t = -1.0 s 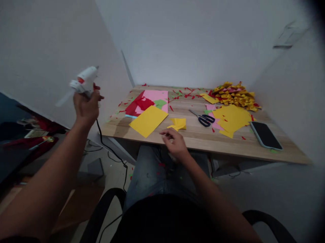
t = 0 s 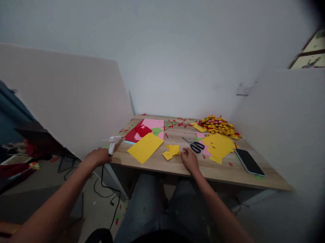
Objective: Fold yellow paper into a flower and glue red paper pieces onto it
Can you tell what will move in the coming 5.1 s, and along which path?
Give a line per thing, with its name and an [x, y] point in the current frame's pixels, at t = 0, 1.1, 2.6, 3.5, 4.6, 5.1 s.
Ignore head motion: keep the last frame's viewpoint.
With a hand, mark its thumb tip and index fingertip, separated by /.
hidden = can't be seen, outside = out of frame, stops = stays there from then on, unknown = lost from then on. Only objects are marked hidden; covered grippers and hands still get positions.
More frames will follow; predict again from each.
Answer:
folded yellow paper flower: [172, 152] [175, 146] [175, 144] [177, 142] [176, 145] [177, 146]
left hand: [115, 155]/[111, 152] [171, 147]/[170, 144] [173, 148]/[172, 145] [167, 144]/[167, 143] [174, 153]/[171, 146] [172, 147]/[172, 145]
right hand: [182, 152]/[182, 149] [174, 149]/[174, 150] [177, 151]/[178, 146] [176, 149]/[177, 147] stops

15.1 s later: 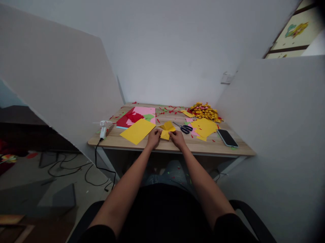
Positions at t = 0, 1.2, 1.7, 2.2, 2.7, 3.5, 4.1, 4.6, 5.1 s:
right hand: [168, 132]/[168, 132] [165, 134]/[167, 137] [165, 134]/[167, 137] [169, 132]/[168, 133] [167, 134]/[166, 133] [167, 135]/[167, 134] [168, 135]/[168, 134] [170, 134]/[169, 133] [178, 130]/[175, 129]

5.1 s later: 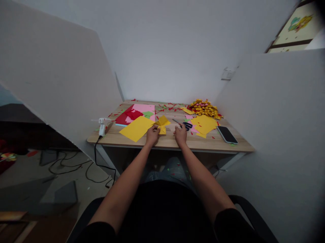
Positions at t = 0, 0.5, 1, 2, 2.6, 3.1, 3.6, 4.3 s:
left hand: [160, 127]/[159, 125] [165, 129]/[164, 130] [164, 130]/[163, 131] [164, 130]/[164, 133] [167, 135]/[166, 135] [163, 130]/[162, 125] [165, 132]/[163, 126] [161, 131]/[161, 125]
right hand: [177, 127]/[174, 126] [167, 131]/[167, 135] [167, 131]/[167, 133] [166, 133]/[166, 125] [165, 132]/[167, 125] [168, 129]/[169, 131] [169, 129]/[171, 131] [171, 127]/[170, 126]

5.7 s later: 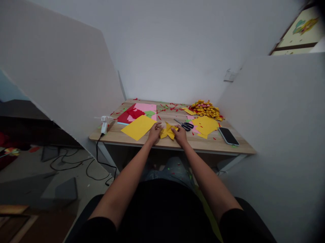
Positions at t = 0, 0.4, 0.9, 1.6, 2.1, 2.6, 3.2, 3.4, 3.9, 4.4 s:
folded yellow paper flower: [168, 132] [171, 129] [169, 131] [168, 136] [169, 134] [169, 131] [166, 124] [164, 119] stops
left hand: [163, 127]/[162, 123] [164, 128]/[163, 126] [162, 125]/[162, 125] [165, 130]/[163, 129] [165, 127]/[165, 123] [167, 128]/[167, 123] [165, 119]/[164, 116] [164, 114]/[165, 112] [164, 118]/[164, 116] [164, 117]/[164, 116]
right hand: [172, 128]/[172, 129] [176, 124]/[176, 125] [179, 126]/[175, 125] [171, 130]/[172, 125] [173, 129]/[174, 125] [173, 129]/[173, 125] [168, 121]/[165, 117] [165, 117]/[164, 114] [166, 117]/[165, 114] [167, 117]/[166, 116]

